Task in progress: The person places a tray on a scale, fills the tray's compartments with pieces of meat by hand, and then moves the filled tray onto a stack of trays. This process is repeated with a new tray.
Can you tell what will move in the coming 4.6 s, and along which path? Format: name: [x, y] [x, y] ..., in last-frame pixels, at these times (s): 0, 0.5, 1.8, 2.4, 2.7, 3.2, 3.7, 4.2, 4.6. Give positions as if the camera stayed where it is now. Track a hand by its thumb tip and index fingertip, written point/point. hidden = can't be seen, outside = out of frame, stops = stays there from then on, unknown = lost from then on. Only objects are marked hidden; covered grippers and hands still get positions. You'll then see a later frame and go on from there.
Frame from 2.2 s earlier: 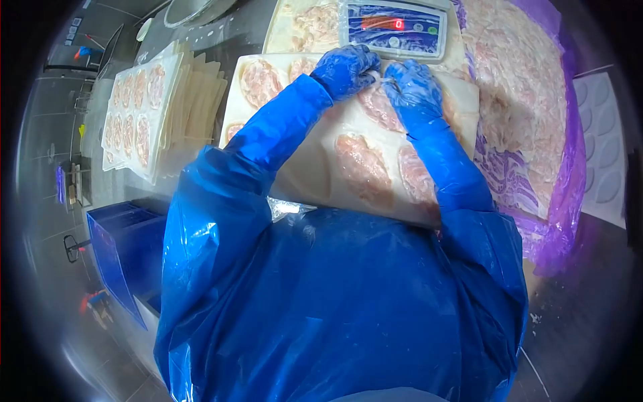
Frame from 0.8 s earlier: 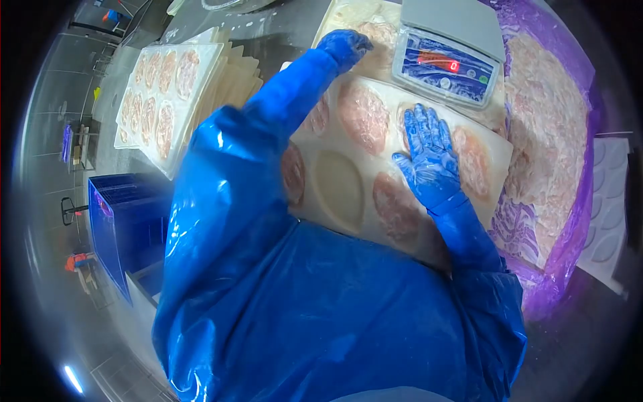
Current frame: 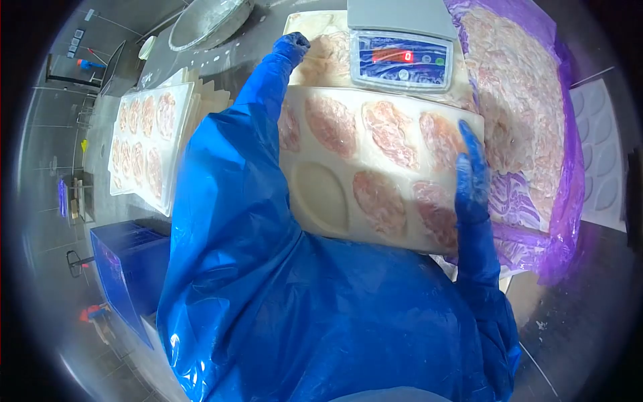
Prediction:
small pale meat scrap: [304, 48] [309, 25] [337, 50] [392, 83] [433, 163] hidden hidden hidden hidden
left hand: [309, 48]/[310, 47] [305, 12]/[308, 9] [330, 42]/[333, 39] [295, 56]/[298, 39] [341, 114]/[353, 89] [415, 180]/[424, 140] [445, 176]/[458, 137] [422, 162]/[429, 125] [254, 157]/[254, 131]
right hand: [459, 155]/[460, 128] [481, 170]/[477, 147] [329, 55]/[332, 41] [394, 73]/[388, 61] [427, 168]/[425, 159] [436, 195]/[447, 159] [516, 195]/[509, 182] [498, 178]/[504, 169] [529, 177]/[527, 165]

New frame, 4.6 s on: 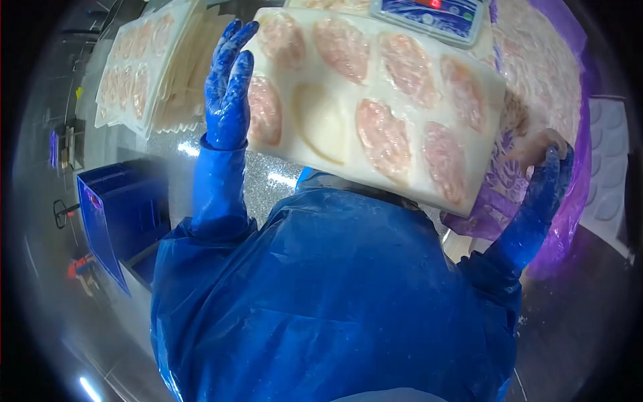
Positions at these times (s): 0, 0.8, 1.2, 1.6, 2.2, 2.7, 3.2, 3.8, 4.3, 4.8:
pink raw meat piece: [535, 148] [320, 130] [315, 115] [313, 116] [319, 119] stops
left hand: [250, 55]/[256, 29] [291, 133]/[307, 123] [292, 123]/[304, 114] [351, 132]/[343, 89] [363, 140]/[336, 89] [244, 113]/[227, 86] [359, 128]/[354, 72] outside outside outside
right hand: [549, 148]/[548, 137] [338, 136]/[328, 122] [339, 157]/[323, 145] [374, 163]/[370, 149] [497, 74]/[495, 62] [502, 42]/[500, 49] [531, 152]/[515, 151] [511, 146]/[494, 138] stops

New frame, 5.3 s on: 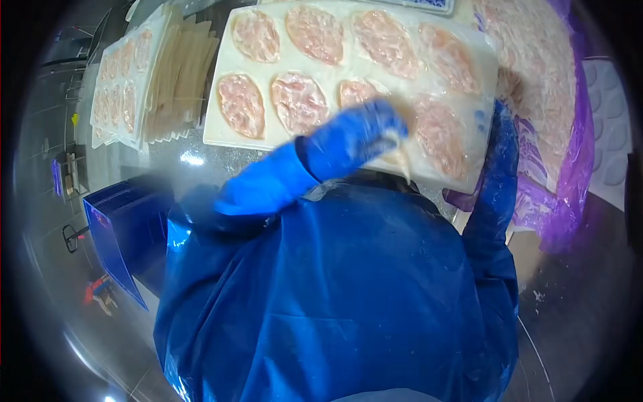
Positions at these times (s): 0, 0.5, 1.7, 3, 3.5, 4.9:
white mould tray with oval cavities: [342, 73] [342, 70] [345, 69] [350, 71] [344, 63] [295, 2]
left hand: [391, 142]/[403, 124] [417, 191]/[443, 143] [452, 173]/[466, 125] [367, 114]/[359, 64] [188, 111]/[189, 95] [137, 108]/[146, 91]
right hand: [501, 117]/[485, 105] [500, 120]/[484, 107] [502, 119]/[485, 107] [504, 106]/[487, 93] [514, 76]/[492, 64] [483, 16]/[461, 9]

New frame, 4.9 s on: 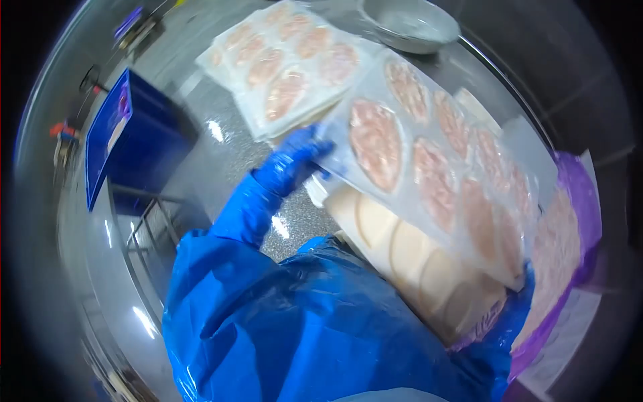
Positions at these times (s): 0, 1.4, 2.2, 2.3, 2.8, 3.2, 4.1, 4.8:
white mould tray with oval cavities: [458, 169] [293, 45] stops
handful of raw meat pieces: hidden [517, 303] [535, 325] [515, 310] [448, 258] [450, 276] stops
pink raw meat piece: hidden hidden hidden hidden hidden [440, 241] [490, 245] [496, 270]
left hand: [327, 134]/[334, 121] [504, 288]/[518, 284] [525, 319]/[537, 310] [502, 306]/[525, 290] [424, 256]/[428, 246] [442, 247]/[453, 236] [518, 262]/[521, 259] [482, 262]/[497, 264]
right hand: [531, 254]/[524, 240] [501, 301]/[525, 296] [525, 322]/[535, 304] [500, 307]/[516, 289] [438, 275]/[445, 268] [445, 252]/[454, 246] [466, 313]/[473, 308] [482, 303]/[501, 290]

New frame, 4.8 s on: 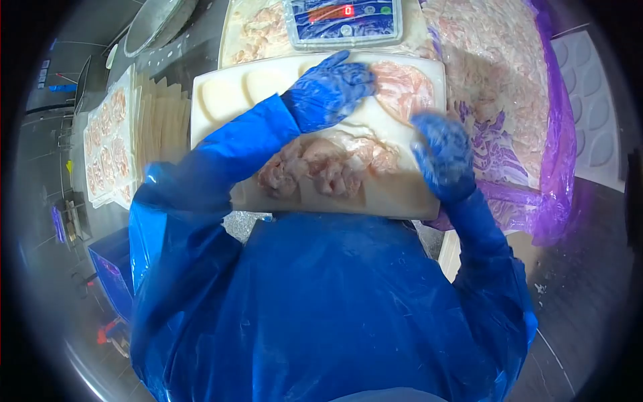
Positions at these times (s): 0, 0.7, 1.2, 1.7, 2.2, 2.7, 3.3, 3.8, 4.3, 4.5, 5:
handful of raw meat pieces: [321, 167] [321, 167] [321, 167] [321, 167] [321, 167] [321, 167] [321, 167] [305, 162] [280, 170] stops
pink raw meat piece: hidden [368, 151] [362, 161] [332, 83] [335, 91] [330, 82] [316, 89] stops
pink raw meat piece: hidden hidden hidden hidden hidden hidden hidden [311, 175] [310, 169] [294, 125] [261, 111]
left hand: [364, 102]/[387, 85] [296, 151]/[298, 135] [354, 176]/[350, 156] [300, 84]/[320, 71] [301, 99]/[322, 84] [313, 116]/[324, 85] [269, 137]/[265, 119] [269, 164]/[263, 146] [308, 178]/[310, 140] [287, 137]/[295, 109] [245, 106]/[255, 87]
right hand: [415, 142]/[419, 107] [369, 156]/[365, 134] [369, 161]/[370, 149] [367, 115]/[362, 99] [352, 78]/[345, 73] [343, 100]/[345, 90] [320, 133]/[310, 98] [311, 160]/[313, 142] [310, 160]/[307, 146] [282, 102]/[275, 86] [284, 102]/[269, 89]

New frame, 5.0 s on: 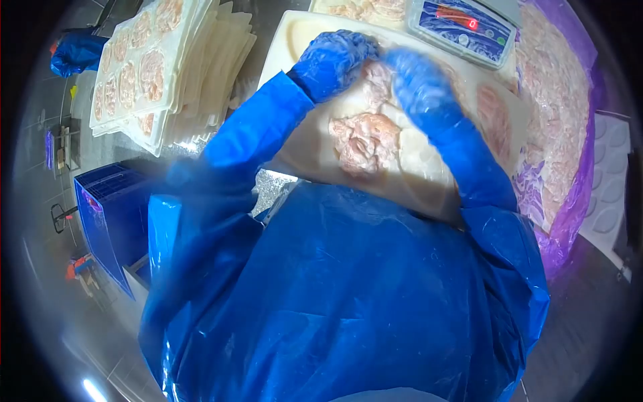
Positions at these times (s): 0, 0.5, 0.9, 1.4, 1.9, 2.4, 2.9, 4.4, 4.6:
pink raw meat piece: hidden hidden [360, 134] [322, 55] [315, 49] [306, 44] [319, 49] [309, 43] [309, 42]
left hand: [357, 67]/[377, 52] [357, 74]/[377, 54] [349, 137]/[348, 115] [283, 39]/[285, 24] [305, 52]/[305, 36] [286, 25]/[291, 14] [300, 45]/[311, 28] [322, 84]/[325, 71] [318, 87]/[325, 72]
right hand: [405, 82]/[397, 62] [417, 95]/[411, 67] [375, 126]/[372, 106] [358, 48]/[351, 50] [322, 40]/[319, 32] [335, 3]/outside [402, 54]/[392, 45] [340, 75]/[340, 64] [342, 62]/[343, 54]

